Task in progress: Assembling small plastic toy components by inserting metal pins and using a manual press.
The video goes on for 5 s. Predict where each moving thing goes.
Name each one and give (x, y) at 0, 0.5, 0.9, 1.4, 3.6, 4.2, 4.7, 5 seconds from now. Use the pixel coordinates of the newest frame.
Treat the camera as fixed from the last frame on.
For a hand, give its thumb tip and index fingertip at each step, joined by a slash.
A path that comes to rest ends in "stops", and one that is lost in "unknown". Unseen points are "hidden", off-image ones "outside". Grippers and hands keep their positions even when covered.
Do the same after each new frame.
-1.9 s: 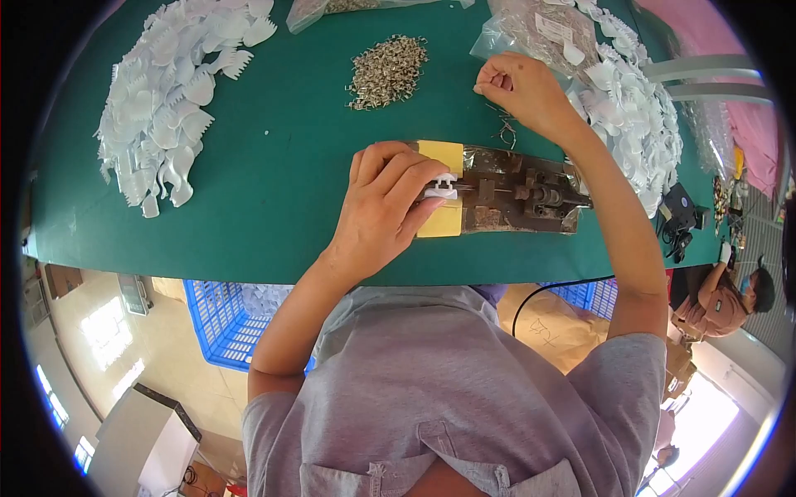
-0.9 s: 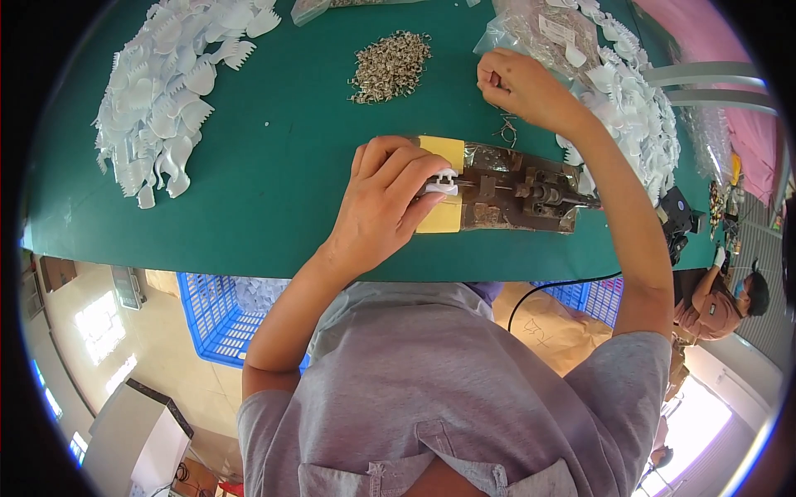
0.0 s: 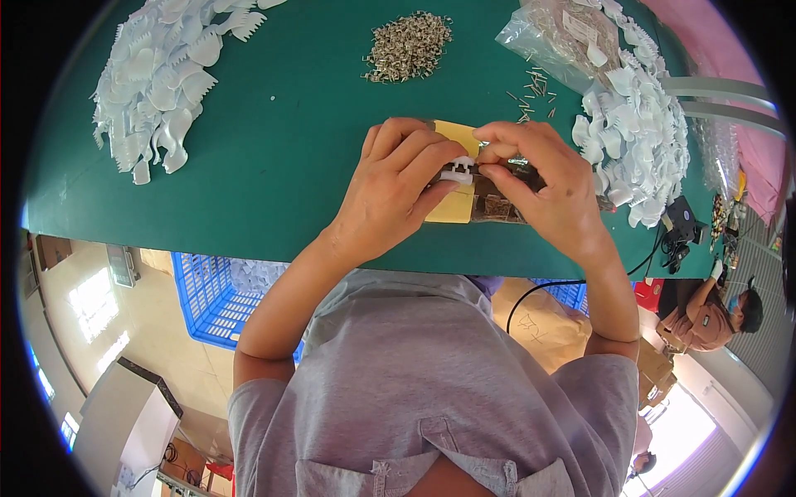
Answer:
small metal spring: hidden hidden hidden hidden (467, 77) (463, 79) (482, 104) (462, 161)
right hand: (492, 164)/(483, 135) (487, 173)/(474, 147) (488, 175)/(492, 165) (470, 171)/(479, 166) (471, 76)/(475, 76) (470, 77)/(470, 86) (495, 105)/(498, 102) (476, 158)/(476, 152)

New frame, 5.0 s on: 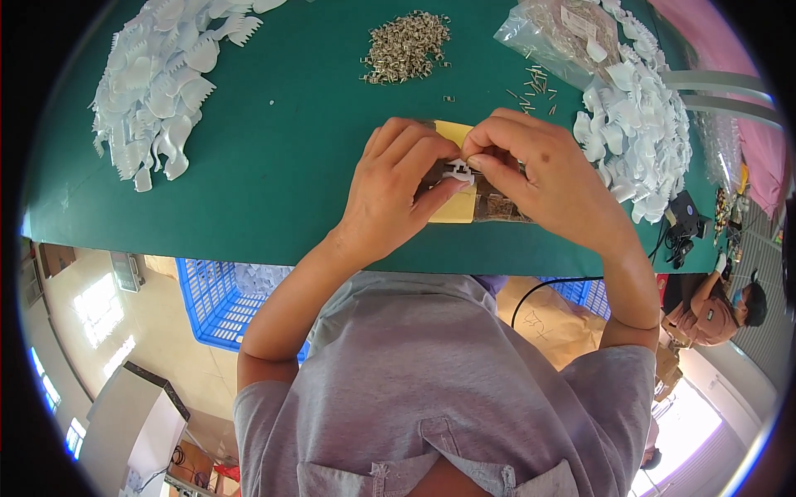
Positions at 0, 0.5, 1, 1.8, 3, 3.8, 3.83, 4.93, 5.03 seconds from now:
white plastic claw clip: (460, 171) (456, 171) (457, 168) (454, 166) (215, 289) hidden hidden hidden hidden
white plastic clip half: hidden hidden hidden hidden hidden (255, 20) (260, 19) (459, 193) (458, 188)
white plastic clip half: hidden hidden hidden hidden hidden hidden hidden (502, 132) (469, 137)
left hand: (457, 184)/(451, 158) (454, 185)/(451, 146) (453, 179)/(450, 137) (458, 180)/(443, 160) (204, 287)/(197, 285) (256, 26)/(241, 20) (257, 26)/(242, 18) (433, 214)/(458, 191) (430, 206)/(458, 188)
right hand: (478, 159)/(477, 152) (468, 178)/(469, 169) (472, 152)/(480, 145) (629, 198)/(620, 196) (669, 183)/(652, 188) (551, 224)/(542, 237) (552, 220)/(543, 234) (513, 133)/(504, 113) (481, 144)/(466, 118)

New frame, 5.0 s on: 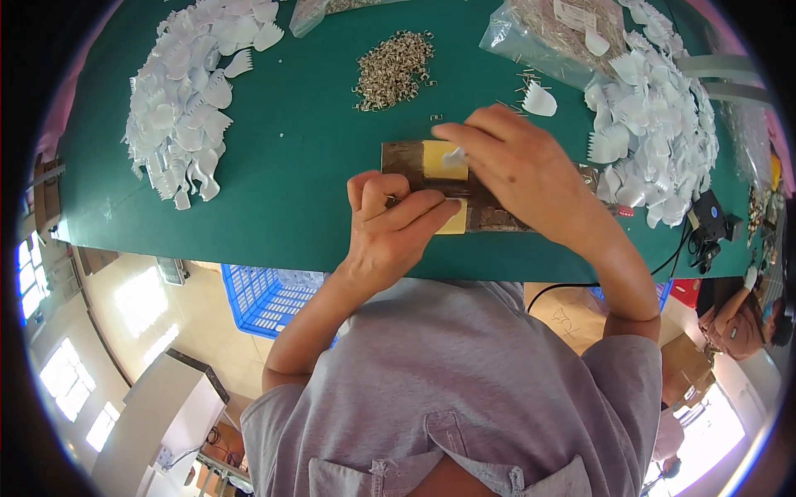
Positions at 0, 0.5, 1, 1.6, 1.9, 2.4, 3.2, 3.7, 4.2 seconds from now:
white plastic clip half: (455, 157) (440, 180) (452, 180) (443, 175) stops
small metal spring: (437, 117) (437, 117) (437, 117) (437, 117) (437, 117) (440, 125) (441, 190) stops
left hand: (428, 219)/(451, 203) (438, 201)/(426, 140) (437, 199)/(448, 173) (437, 195)/(433, 164) (437, 198)/(435, 172) (443, 201)/(439, 178) (444, 204)/(438, 177) (443, 204)/(438, 179) (445, 198)/(442, 176)
right hand: (469, 161)/(450, 139) (451, 186)/(447, 173) (470, 206)/(470, 205) (459, 180)/(462, 172) (475, 156)/(476, 148) (454, 123)/(454, 117) (460, 187)/(465, 180) (457, 190)/(462, 183) (451, 188)/(462, 176)

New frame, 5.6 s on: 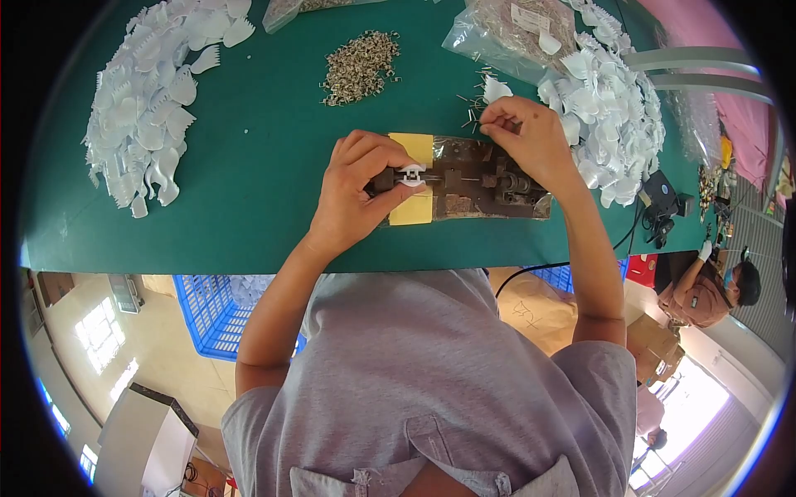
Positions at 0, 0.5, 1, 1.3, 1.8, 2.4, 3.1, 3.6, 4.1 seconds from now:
small metal pin: hidden (471, 131) (439, 173) (429, 177) (434, 179) hidden hidden hidden hidden
left hand: (412, 187)/(408, 168) (414, 187)/(409, 168) (415, 191)/(408, 171) (418, 192)/(411, 169) (416, 188)/(415, 171) (404, 185)/(403, 168) (411, 182)/(410, 169) (412, 184)/(423, 172) (412, 183)/(416, 166)
right hand: (486, 130)/(488, 123) (480, 131)/(484, 125) (453, 178)/(450, 161) (440, 178)/(438, 165) (583, 195)/(582, 182) (644, 160)/(614, 171) (643, 147)/(624, 176) (656, 163)/(640, 184) (651, 165)/(624, 190)

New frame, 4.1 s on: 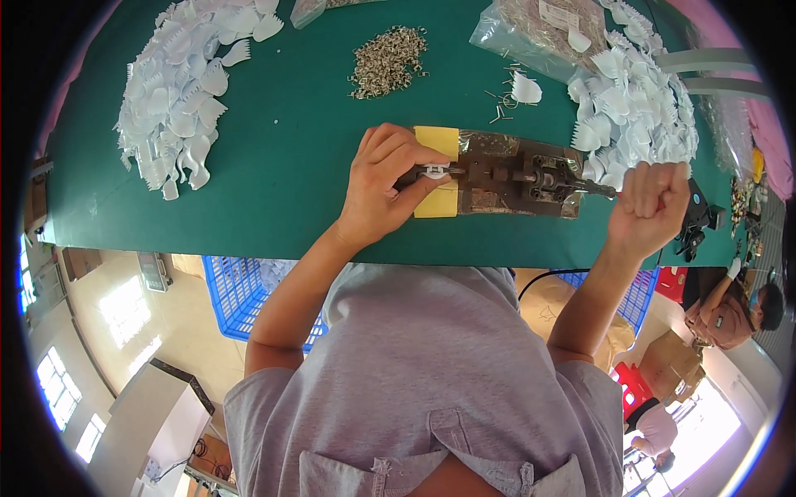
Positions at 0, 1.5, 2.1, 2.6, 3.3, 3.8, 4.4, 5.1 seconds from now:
white plastic clip half: (525, 89) (518, 89) (480, 105) (443, 135) (425, 166) (429, 166) stops
white plastic clip half: (170, 190) (166, 186) (385, 199) (448, 175) (428, 181) (418, 180) (419, 179) (426, 176)
red-tipped press lever: (609, 191) (589, 190) stops
left hand: (435, 178)/(438, 161) (180, 185)/(172, 180) (397, 215)/(430, 205) (429, 204)/(452, 183) (431, 184)/(409, 119) (426, 188)/(426, 152) (429, 184)/(422, 158) (423, 186)/(422, 161)
right hand: (677, 165)/(649, 191) (547, 95)/(551, 85) (507, 98)/(491, 85) (453, 139)/(461, 134) (444, 168)/(442, 151) (450, 184)/(449, 175) (451, 179)/(449, 160) (532, 108)/(530, 103)

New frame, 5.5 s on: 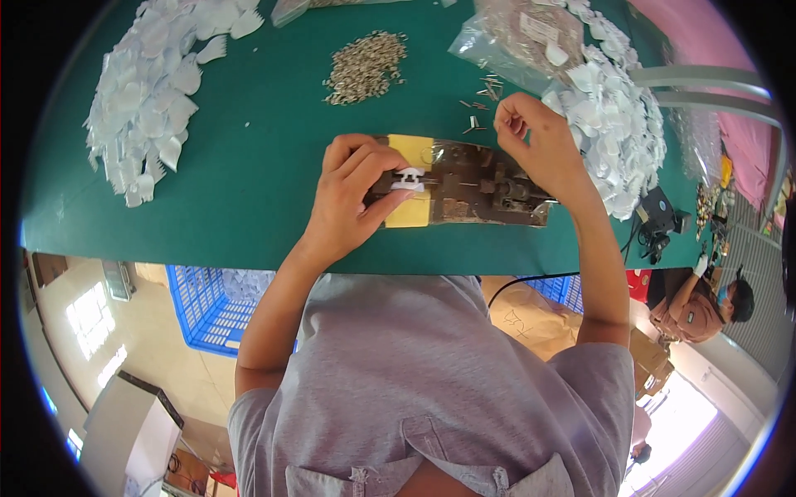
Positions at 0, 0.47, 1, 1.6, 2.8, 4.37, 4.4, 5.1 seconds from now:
small metal pin: (499, 127) (426, 176) hidden hidden hidden hidden hidden hidden
small metal spring: hidden hidden hidden (434, 84) (431, 99) (410, 176) stops
right hand: (496, 130)/(501, 123) (438, 181)/(435, 170) (416, 91)/(417, 84) (438, 87)/(441, 82) (436, 98)/(437, 94) (418, 182)/(425, 176) (419, 183)/(426, 176) (574, 185)/(567, 176)

